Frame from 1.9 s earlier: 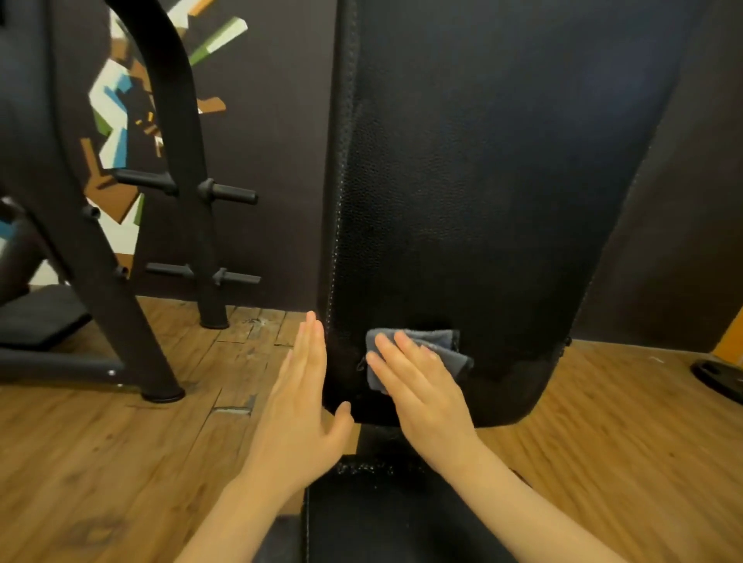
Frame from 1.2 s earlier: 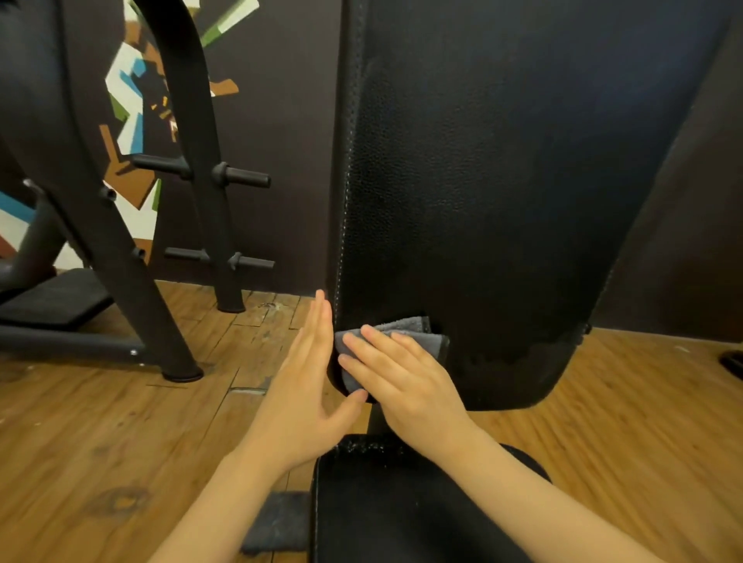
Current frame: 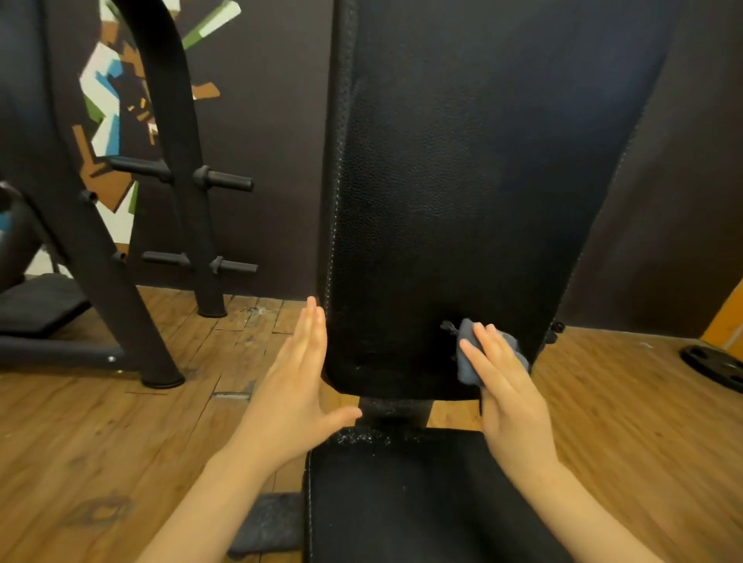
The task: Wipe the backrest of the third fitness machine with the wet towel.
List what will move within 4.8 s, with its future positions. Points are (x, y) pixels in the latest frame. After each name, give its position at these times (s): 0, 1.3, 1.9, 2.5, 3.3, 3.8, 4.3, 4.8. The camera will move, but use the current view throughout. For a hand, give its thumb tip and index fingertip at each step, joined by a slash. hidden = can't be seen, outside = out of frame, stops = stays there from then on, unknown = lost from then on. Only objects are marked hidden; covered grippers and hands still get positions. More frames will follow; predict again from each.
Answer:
blue-gray towel: (490, 354) (373, 368) (392, 362) (551, 336) (428, 301) (420, 245) (467, 18) outside
left hand: (366, 408)/(307, 304) (358, 432)/(306, 305) (361, 430)/(303, 306) (375, 444)/(340, 329) (373, 345)/(331, 269) (354, 255)/(335, 191) (374, 38)/outside (374, 53)/outside
right hand: (479, 374)/(465, 326) (379, 399)/(333, 369) (396, 384)/(357, 361) (546, 351)/(533, 312) (424, 315)/(392, 281) (415, 288)/(380, 233) (437, 64)/outside outside

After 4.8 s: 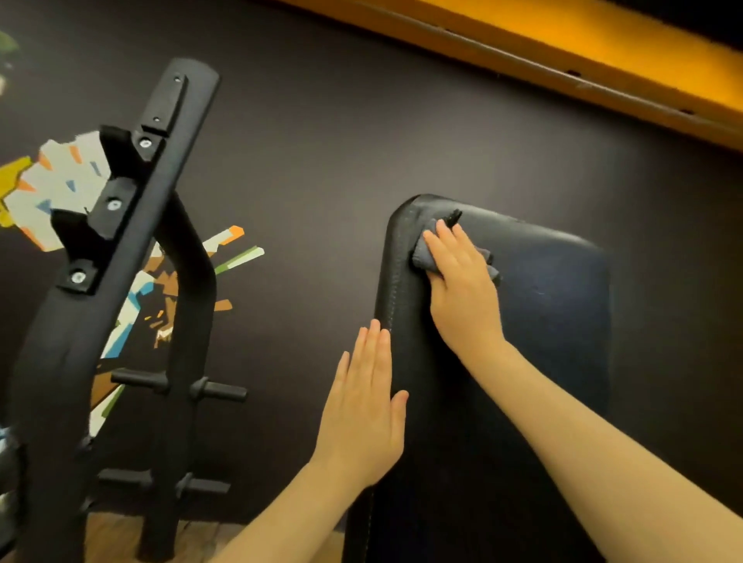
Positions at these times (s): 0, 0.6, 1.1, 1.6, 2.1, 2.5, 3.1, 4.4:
blue-gray towel: (452, 250) (416, 225) (404, 214) (394, 217) (389, 256) (391, 252) (381, 330) (378, 377)
left hand: (403, 388)/(380, 327) (399, 395)/(382, 327) (398, 403)/(377, 331) (399, 411)/(387, 345) (393, 407)/(381, 345) (391, 415)/(381, 353) (389, 486)/(356, 395) (378, 492)/(355, 405)
right hand: (437, 270)/(429, 231) (386, 250)/(389, 225) (394, 224)/(393, 213) (376, 230)/(392, 227) (365, 282)/(384, 274) (369, 277)/(386, 270) (360, 366)/(372, 348) (352, 408)/(371, 398)

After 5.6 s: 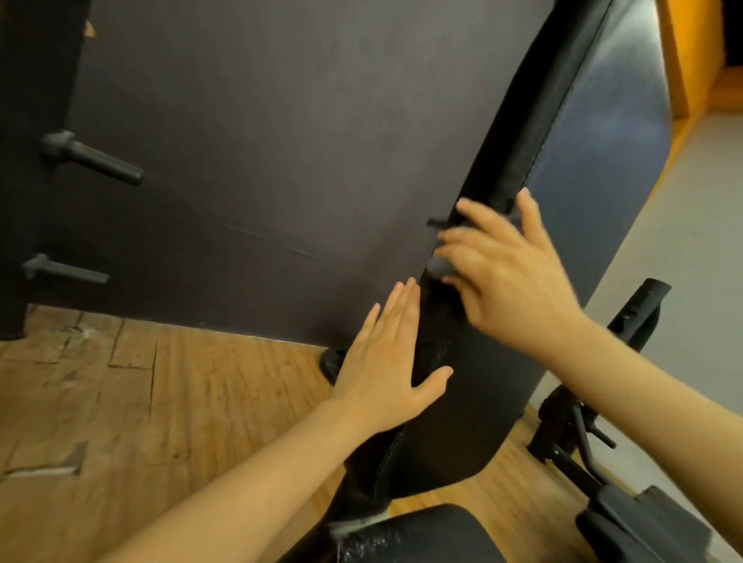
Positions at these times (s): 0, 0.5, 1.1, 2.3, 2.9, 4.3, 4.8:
blue-gray towel: (469, 250) (453, 281) (460, 233) (405, 386) (399, 364) (381, 458) (382, 466)
left hand: (453, 360)/(418, 275) (449, 366)/(405, 282) (435, 385)/(389, 301) (412, 434)/(375, 356) (402, 446)/(356, 365) (382, 506)/(340, 416) (375, 524)/(336, 427)
right hand: (456, 268)/(449, 261) (443, 305)/(430, 286) (447, 259)/(442, 254) (387, 416)/(385, 398) (403, 378)/(395, 364) (371, 491)/(362, 456) (376, 498)/(359, 463)

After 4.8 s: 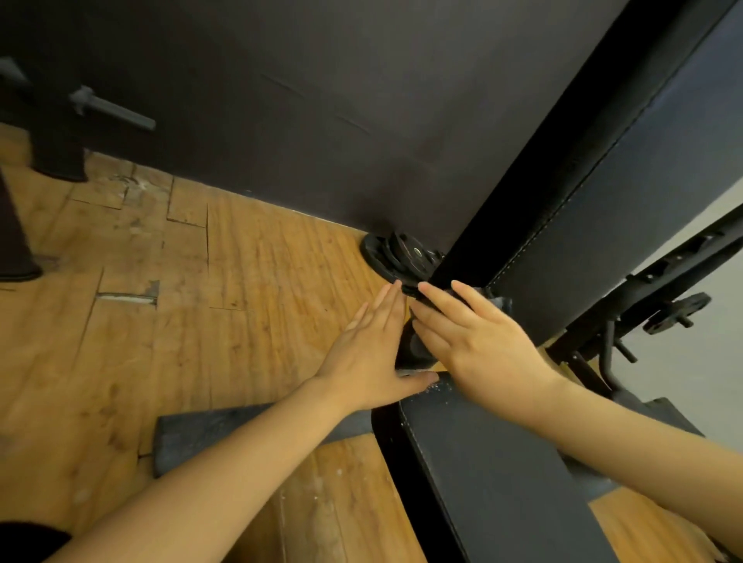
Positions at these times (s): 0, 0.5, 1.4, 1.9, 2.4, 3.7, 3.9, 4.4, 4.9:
blue-gray towel: (454, 322) (456, 334) (686, 209) (664, 225) outside outside outside outside outside
left hand: (441, 369)/(406, 282) (439, 367)/(409, 269) (678, 161)/outside (671, 163)/(728, 72) outside outside outside outside outside
right hand: (445, 347)/(428, 317) (454, 353)/(422, 325) (664, 217)/(699, 176) (643, 236)/(677, 190) outside outside outside outside outside

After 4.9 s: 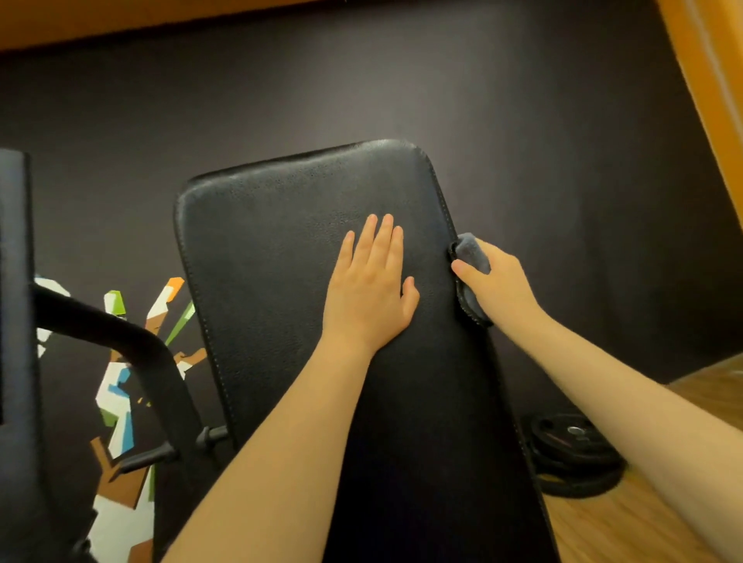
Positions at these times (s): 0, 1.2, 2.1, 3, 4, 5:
blue-gray towel: (471, 276) (480, 322) (531, 474) (524, 423) outside (551, 548)
left hand: (408, 278)/(388, 232) (412, 300)/(393, 252) (423, 349)/(407, 297) (431, 407)/(417, 345) (428, 407)/(415, 345) (438, 523)/(420, 443)
right hand: (454, 260)/(454, 235) (464, 303)/(472, 272) (509, 451)/(514, 408) (505, 405)/(512, 364) (548, 541)/(540, 507) (532, 524)/(540, 474)

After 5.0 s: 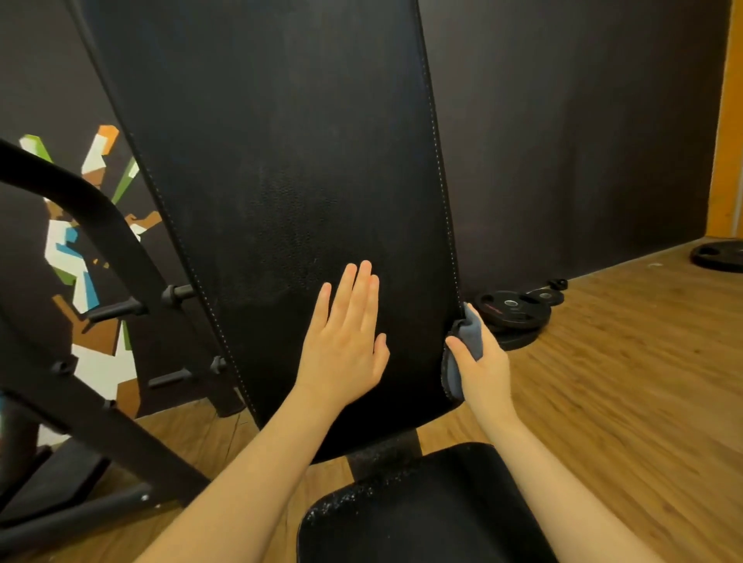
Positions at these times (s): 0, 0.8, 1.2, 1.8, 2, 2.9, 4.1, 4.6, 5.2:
blue-gray towel: (462, 353) (449, 430) (439, 425) (395, 447) (393, 462) (284, 417) (344, 453) (364, 502) (343, 505)
left hand: (375, 335)/(365, 272) (377, 334)/(366, 271) (348, 378)/(346, 311) (353, 380)/(347, 316) (344, 390)/(337, 323) outside/(272, 503) outside/(281, 527) outside/(293, 530) outside/(286, 534)
right hand: (451, 337)/(466, 304) (446, 402)/(446, 406) (441, 401)/(440, 410) (393, 418)/(393, 430) (380, 433)/(387, 443) (291, 448)/(261, 431) (354, 488)/(328, 478) (365, 515)/(343, 481) (333, 512)/(327, 476)

